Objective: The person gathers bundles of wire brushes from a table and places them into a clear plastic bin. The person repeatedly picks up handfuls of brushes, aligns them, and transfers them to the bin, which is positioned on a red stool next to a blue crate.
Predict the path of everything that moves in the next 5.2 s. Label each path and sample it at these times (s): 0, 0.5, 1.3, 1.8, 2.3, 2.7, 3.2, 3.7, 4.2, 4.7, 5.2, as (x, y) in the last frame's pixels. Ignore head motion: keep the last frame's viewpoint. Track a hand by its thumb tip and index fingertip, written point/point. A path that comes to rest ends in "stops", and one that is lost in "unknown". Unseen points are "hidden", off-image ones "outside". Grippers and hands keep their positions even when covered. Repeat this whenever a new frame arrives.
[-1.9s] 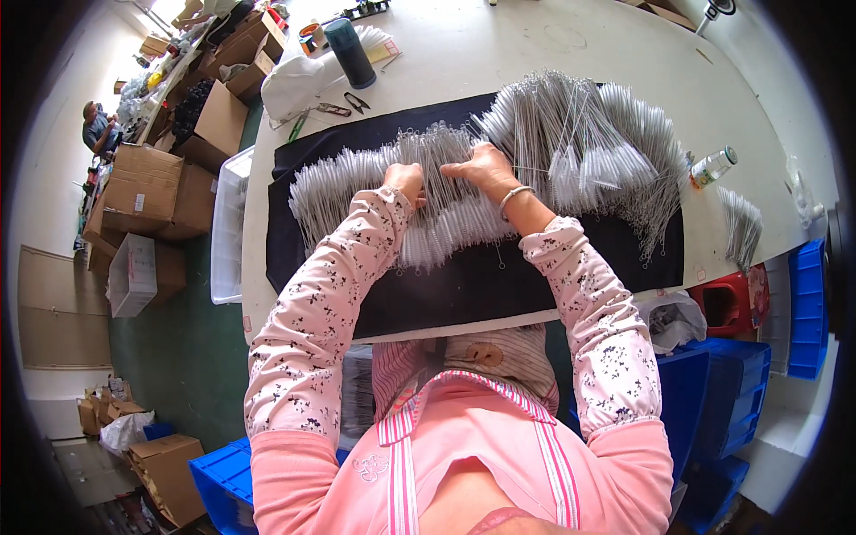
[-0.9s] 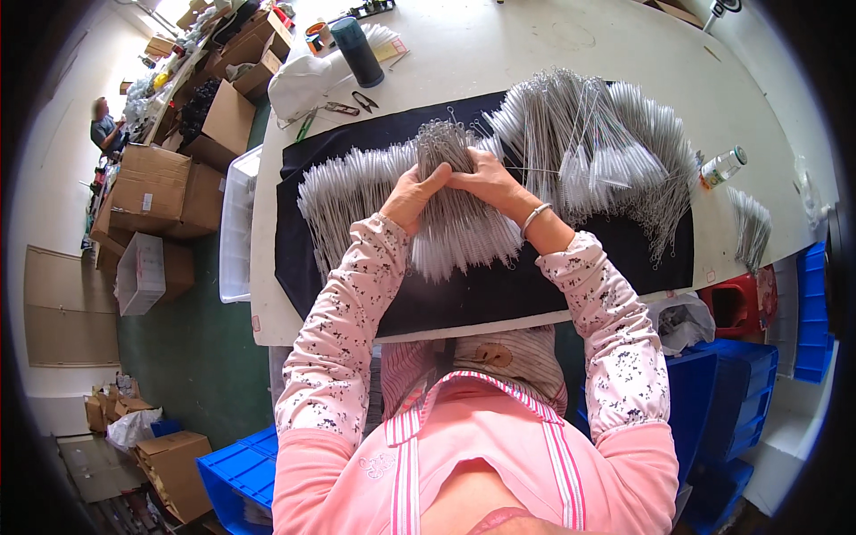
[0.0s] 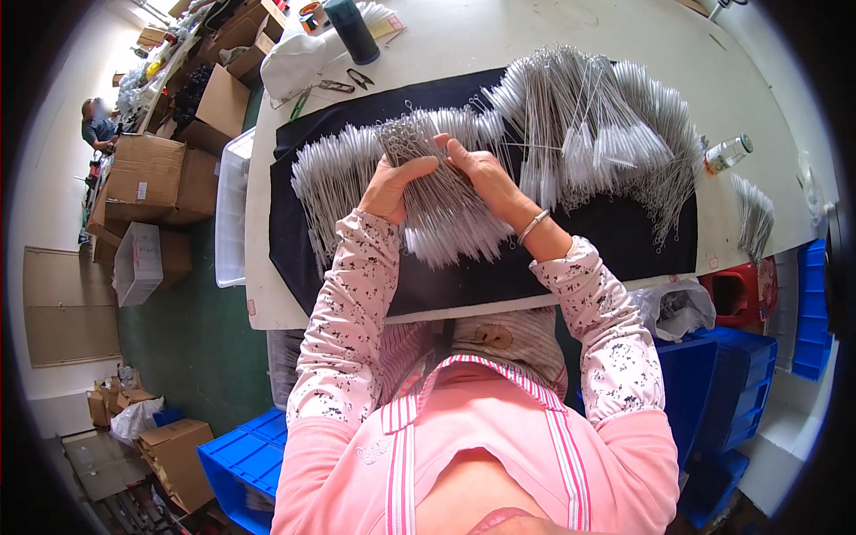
bundle of white-bristled wire brushes: (439, 194) (441, 201) (369, 292) (410, 280) (419, 239) (423, 249) (417, 262) (423, 266) (430, 265) (426, 272) (421, 286)
single wire brush: hidden hidden hidden hidden hidden hidden (353, 198) (361, 201) (363, 204) (316, 161) (286, 227)
left hand: (435, 164)/(441, 140) (447, 185)/(419, 125) (421, 322)/(409, 315) (443, 338)/(450, 340) (428, 333)/(477, 290) (386, 276)/(401, 249) (436, 313)/(446, 289) (445, 313)/(453, 293) (452, 313)/(459, 295) (452, 312)/(457, 296) (432, 297)/(460, 294)
right hand: (455, 140)/(436, 160) (452, 160)/(430, 172) (474, 205)/(463, 240) (433, 252)/(422, 290) (450, 222)/(416, 221) (439, 238)/(405, 246) (444, 240)/(450, 241) (418, 207)/(419, 199) (428, 66)/(417, 69) (338, 178)/(345, 176) (390, 282)/(374, 279)

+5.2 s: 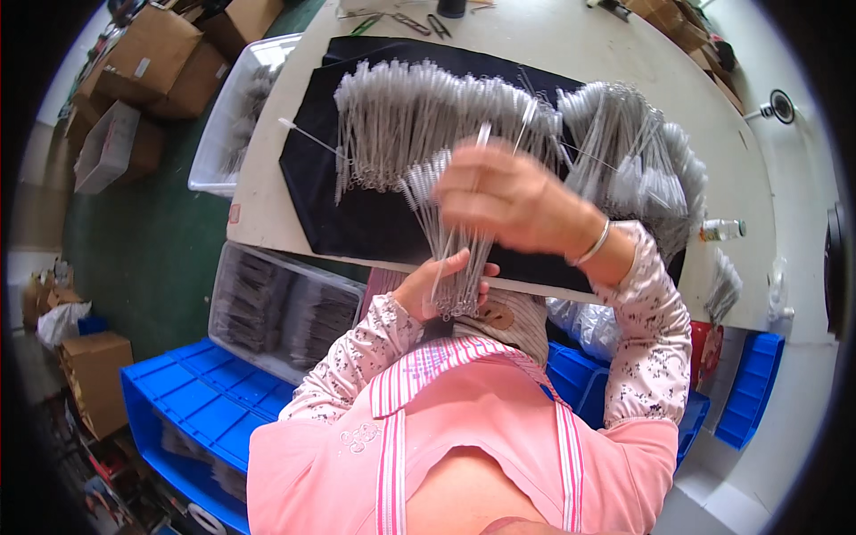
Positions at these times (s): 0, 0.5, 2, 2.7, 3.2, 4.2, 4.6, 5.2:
bundle of white-bristled wire brushes: (452, 241) (465, 217) (414, 228) (391, 201) (471, 261) (461, 292) (418, 296) (303, 259)
small bundle of wire brushes: hidden hidden (525, 239) (703, 317) (716, 283) (711, 292) stops
left hand: (463, 254)/(487, 261) (441, 241)/(480, 244) (456, 276)/(453, 259) (418, 225)/(425, 203) (477, 357)/(486, 313) (472, 377)/(488, 323) (450, 370)/(466, 342) (351, 293)/(340, 259)
right hand: (470, 220)/(458, 209) (482, 278)/(461, 272) (485, 260)/(491, 254) (685, 294)/(681, 299) (683, 276)/(700, 287) (473, 234)/(432, 215) (398, 234)/(362, 237) (335, 130)/(336, 130)

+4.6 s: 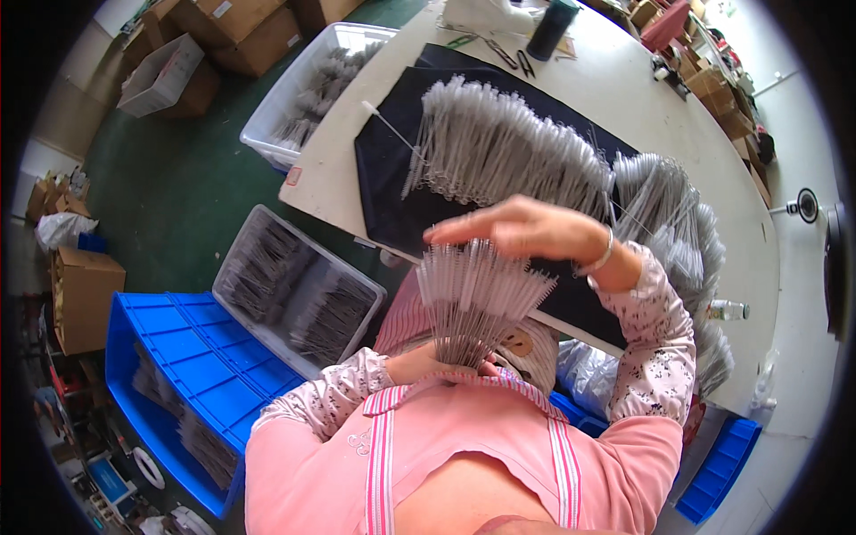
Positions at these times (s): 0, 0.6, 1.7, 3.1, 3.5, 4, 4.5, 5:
bundle of white-bristled wire brushes: (472, 301) (352, 240) (412, 199) (438, 209) (429, 247) (344, 136) (375, 125) (379, 124)
left hand: (475, 379)/(492, 357) (398, 284)/(393, 250) (436, 264)/(433, 224) (439, 262)/(443, 222) (441, 300)/(455, 285) (362, 187)/(335, 181) (389, 152)/(341, 139) (393, 152)/(344, 139)
right hand: (494, 237)/(443, 233) (411, 129)/(410, 129) (449, 211)/(448, 199) (461, 208)/(451, 197) (427, 246)/(415, 233) (427, 211)/(434, 192) (426, 161)/(419, 160) (443, 163)/(435, 162)

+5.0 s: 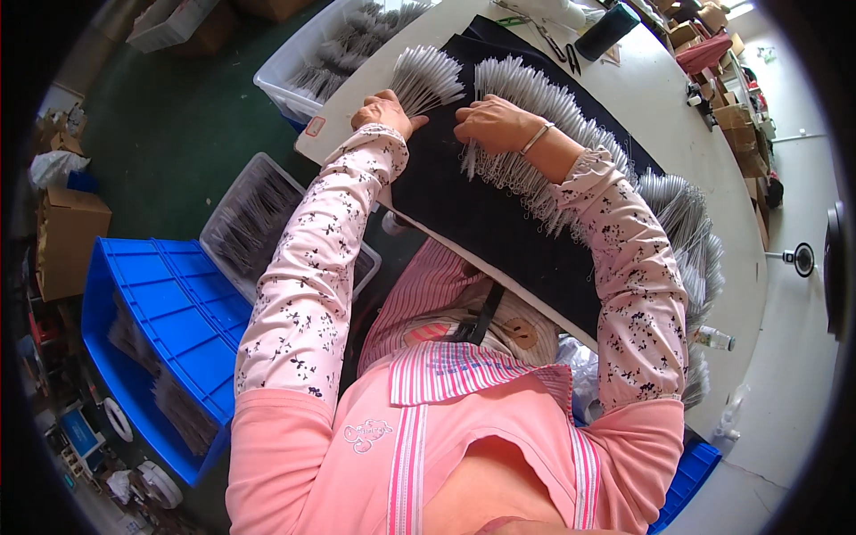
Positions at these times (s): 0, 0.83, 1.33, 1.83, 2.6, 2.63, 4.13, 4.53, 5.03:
bundle of white-bristled wire brushes: hidden hidden (503, 111) (503, 111) (503, 111) (503, 111) (501, 101) (491, 92) (484, 90)
left hand: (426, 119)/(374, 96) (416, 130)/(365, 100) (500, 95)/(483, 88) (523, 169)/(531, 172) (392, 100)/(388, 85) (390, 101)/(385, 85) (507, 123)/(479, 117) (499, 114)/(481, 96) (501, 116)/(492, 95)
right hand: (479, 141)/(471, 138) (526, 109)/(520, 102) (594, 60)/(585, 64) (551, 109)/(561, 86) (556, 142)/(549, 137) (551, 144)/(544, 139) (513, 145)/(518, 133) (510, 142)/(517, 126) (508, 137)/(507, 129)

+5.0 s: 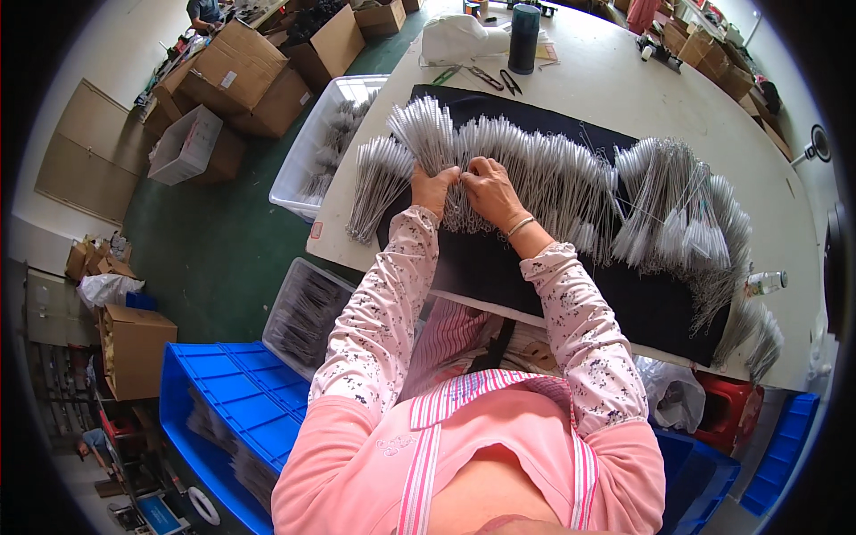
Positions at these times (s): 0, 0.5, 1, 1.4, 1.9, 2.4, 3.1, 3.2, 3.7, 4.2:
bundle of white-bristled wire brushes: (431, 154) (427, 157) (419, 180) (436, 185) (446, 244) (451, 244) (460, 245) (471, 245) (473, 211) (456, 202)
left hand: (456, 169)/(443, 154) (453, 164)/(447, 162) (465, 192)/(460, 191) (483, 214)/(474, 201) (496, 261)/(506, 249) (515, 237)/(512, 210) (492, 294)/(491, 287) (497, 310)/(498, 315) (468, 298)/(471, 252) (474, 273)/(471, 250)
right hand: (468, 185)/(465, 178) (461, 194)/(456, 180) (466, 185)/(459, 171) (470, 265)/(468, 258) (494, 295)/(506, 304) (420, 240)/(423, 169) (507, 214)/(476, 252) (500, 224)/(465, 247) (452, 232)/(452, 217) (471, 216)/(473, 192)

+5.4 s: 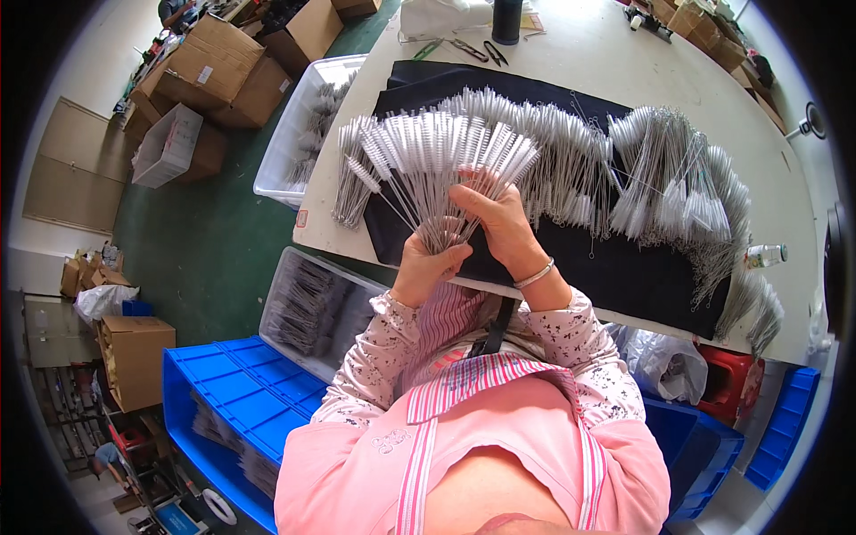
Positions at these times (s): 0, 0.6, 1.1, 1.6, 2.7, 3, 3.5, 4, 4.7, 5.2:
bundle of white-bristled wire brushes: (354, 174) (354, 174) (354, 174) (354, 174) (361, 163) (359, 156) (324, 154) (393, 191) (339, 197) (316, 234)
bundle of white-bristled wire brushes: (445, 181) (453, 183) (462, 182) (468, 179) (484, 230) (483, 229) (476, 224) (449, 187) (392, 175) (360, 196)
left hand: (466, 248)/(455, 217) (473, 252)/(460, 216) (467, 234)/(457, 225) (469, 231)/(459, 223) (390, 184)/(336, 155) (372, 179)/(336, 160) (340, 171)/(335, 171) (446, 214)/(445, 189) (446, 216)/(434, 190) (361, 152)/(373, 148)
right hand: (460, 187)/(460, 186) (465, 188)/(463, 179) (477, 185)/(473, 177) (493, 172)/(476, 167) (471, 231)/(459, 215) (469, 231)/(459, 216) (466, 209)/(463, 218) (432, 186)/(438, 167) (409, 250)/(430, 183) (336, 168)/(357, 162)

